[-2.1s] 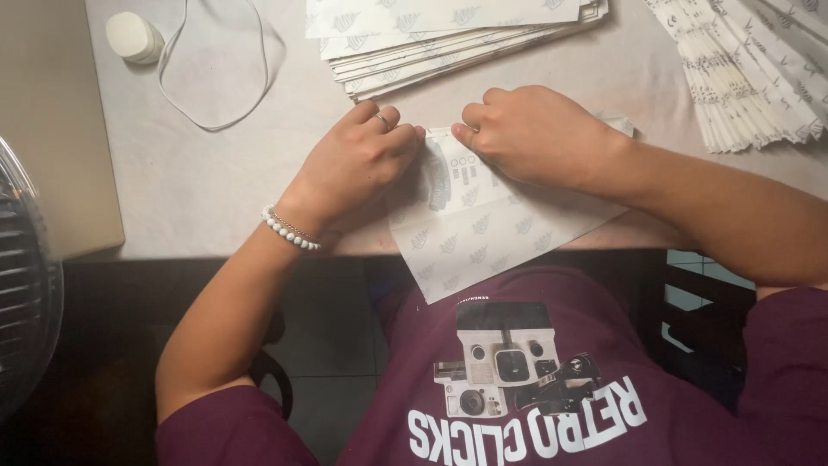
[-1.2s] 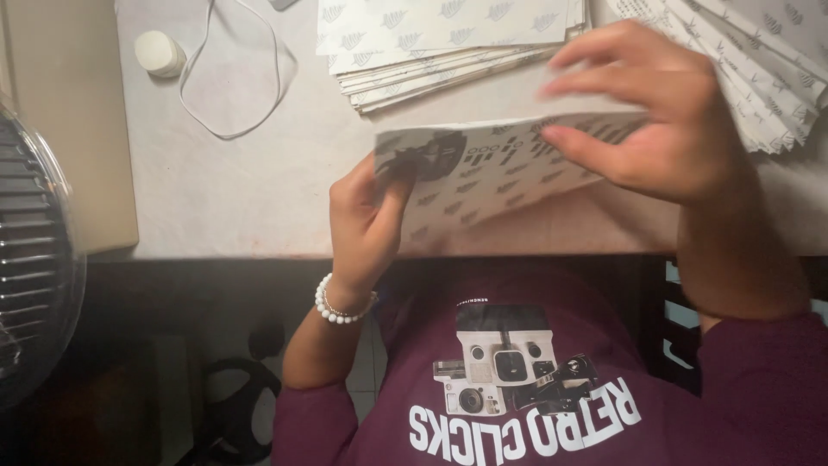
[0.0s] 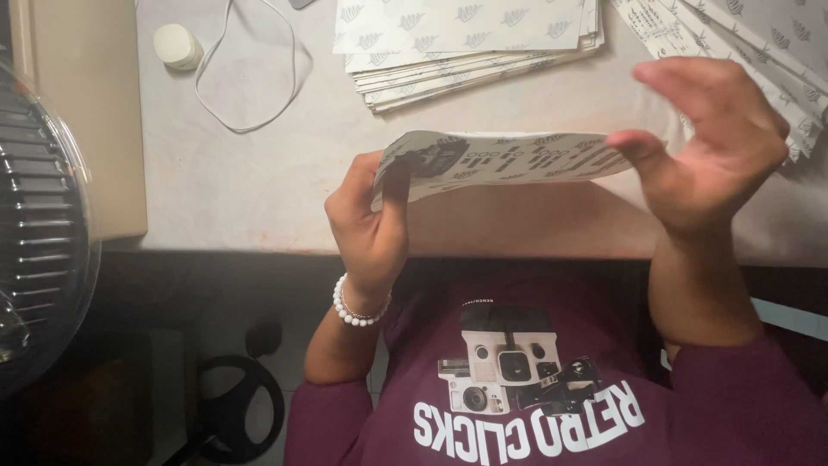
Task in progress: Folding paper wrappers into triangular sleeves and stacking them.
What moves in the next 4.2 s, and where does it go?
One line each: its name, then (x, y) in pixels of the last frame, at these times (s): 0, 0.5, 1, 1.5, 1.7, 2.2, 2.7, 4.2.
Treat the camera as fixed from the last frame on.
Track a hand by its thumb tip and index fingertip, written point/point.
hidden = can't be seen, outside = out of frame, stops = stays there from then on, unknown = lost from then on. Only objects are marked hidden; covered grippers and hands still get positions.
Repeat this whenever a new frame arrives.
printed white paper wrapper: (502, 160) (483, 162) (498, 211) (504, 196) (504, 196) (503, 196) (503, 196) (510, 194)
left hand: (399, 168)/(407, 157) (401, 181)/(413, 162) (407, 189)/(389, 152) (403, 119)/(401, 130) (400, 121)/(400, 134) (403, 122)/(402, 133) (406, 127)/(401, 139) (425, 159)/(439, 116)
right hand: (611, 141)/(643, 76) (496, 147)/(503, 120) (476, 138)/(477, 130) (466, 116)/(466, 117) (466, 119)/(470, 118) (484, 120)/(491, 132) (489, 124)/(491, 131) (501, 130)/(485, 123)

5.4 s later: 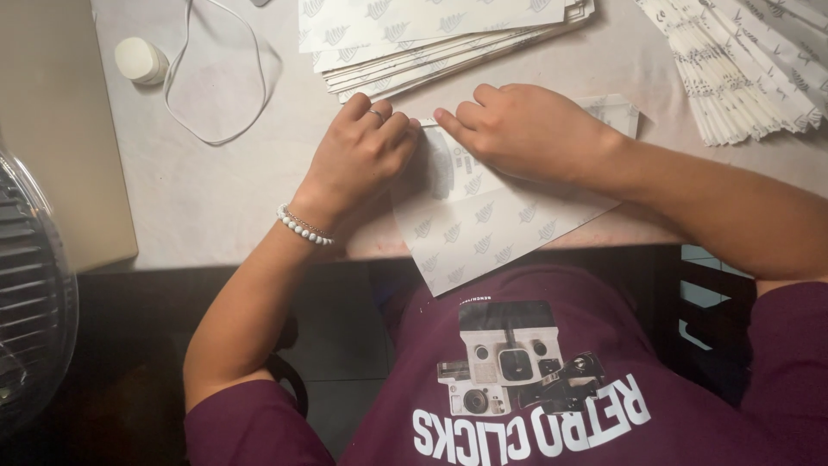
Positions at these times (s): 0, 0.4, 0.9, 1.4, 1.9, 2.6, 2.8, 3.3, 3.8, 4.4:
left hand: (405, 117)/(402, 132) (404, 121)/(402, 128) (408, 164)/(428, 117) (453, 163)/(434, 127) (455, 168)/(453, 111) (450, 164)/(462, 118) (448, 164)/(461, 122) (455, 167)/(482, 109) (491, 149)/(481, 120) (499, 151)/(519, 109)
right hand: (487, 128)/(440, 116) (479, 128)/(429, 120) (473, 132)/(455, 131) (564, 116)/(534, 109) (591, 104)/(582, 103) (599, 118)/(594, 125) (603, 121)/(600, 125) (598, 124)/(533, 110) (594, 126)/(520, 111) (590, 110)/(592, 123)

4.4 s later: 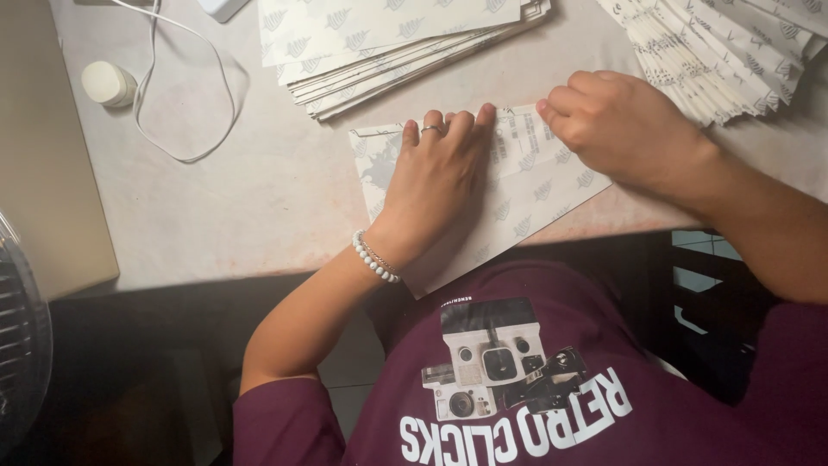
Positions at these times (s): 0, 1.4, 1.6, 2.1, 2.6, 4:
printed white paper wrapper: (486, 188) (482, 185) (483, 185) (486, 189) (519, 30) (532, 185)
left hand: (470, 152)/(485, 110) (502, 147)/(525, 101) (506, 146)/(527, 103) (520, 140)/(508, 97) (457, 52)/(435, 87) (369, 186)/(352, 146)
right hand: (557, 106)/(561, 119) (600, 118)/(538, 99) (621, 107)/(562, 103) (673, 116)/(654, 58) (671, 167)/outside (547, 123)/(428, 112)

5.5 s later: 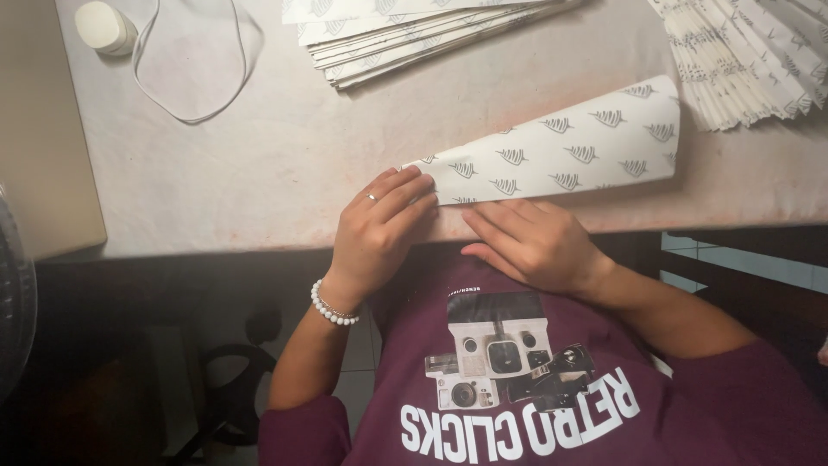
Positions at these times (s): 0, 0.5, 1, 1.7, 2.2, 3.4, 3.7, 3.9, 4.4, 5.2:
left hand: (435, 205)/(436, 198) (432, 201)/(435, 196) (427, 204)/(426, 205) (426, 207)/(443, 201) (437, 207)/(441, 207) (444, 210)/(447, 203) (443, 214)/(445, 209) (444, 214)/(449, 207) (440, 209)/(445, 211) (434, 213)/(457, 199)
right hand: (466, 248)/(466, 216) (476, 201)/(474, 189) (493, 205)/(482, 192) (516, 195)/(516, 188) (536, 196)/(530, 190) (536, 200)/(528, 193) (535, 203)/(531, 196) (536, 204)/(528, 191) (489, 185)/(475, 136) (545, 192)/(528, 188)

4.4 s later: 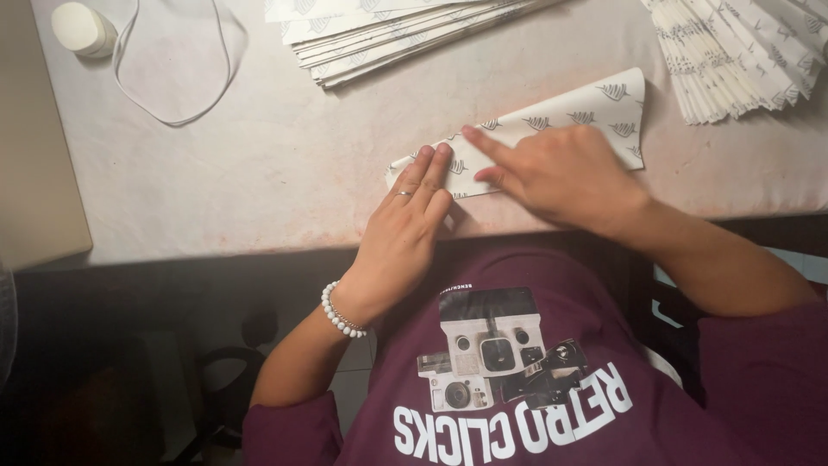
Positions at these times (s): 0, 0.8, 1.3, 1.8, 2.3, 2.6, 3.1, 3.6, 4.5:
left hand: (433, 206)/(438, 207) (427, 209)/(451, 195) (416, 211)/(441, 214) (434, 208)/(449, 204) (436, 208)/(443, 214) (427, 208)/(441, 207) (406, 220)/(447, 189) (433, 200)/(441, 187) (423, 204)/(444, 185)
right hand: (483, 180)/(467, 131) (539, 186)/(522, 183) (612, 172)/(579, 174) (588, 178)/(579, 174) (495, 191)/(471, 139) (552, 136)/(536, 116) (558, 184)/(553, 159) (545, 189)/(540, 185) (541, 117)/(538, 78)

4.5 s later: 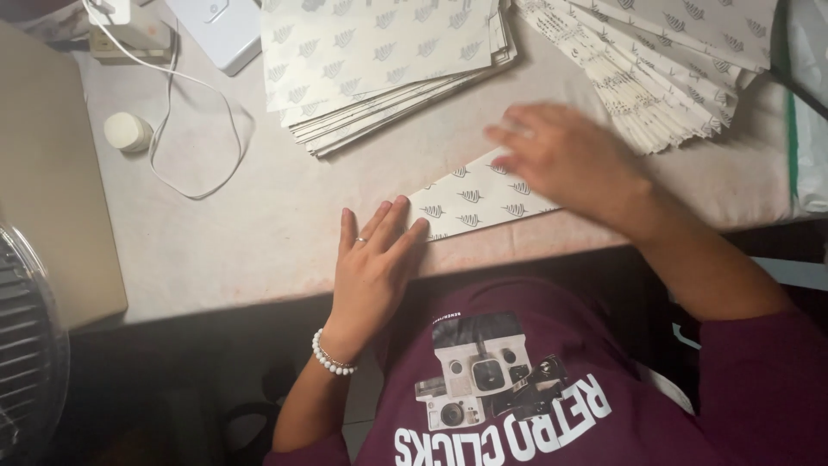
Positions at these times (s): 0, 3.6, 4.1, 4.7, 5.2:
stack of folded paper sleeves: (653, 65) (649, 31) (674, 52) outside outside
right hand: (500, 161)/(495, 129) (605, 89)/outside (637, 27)/outside (649, 39)/outside (686, 39)/(659, 16)

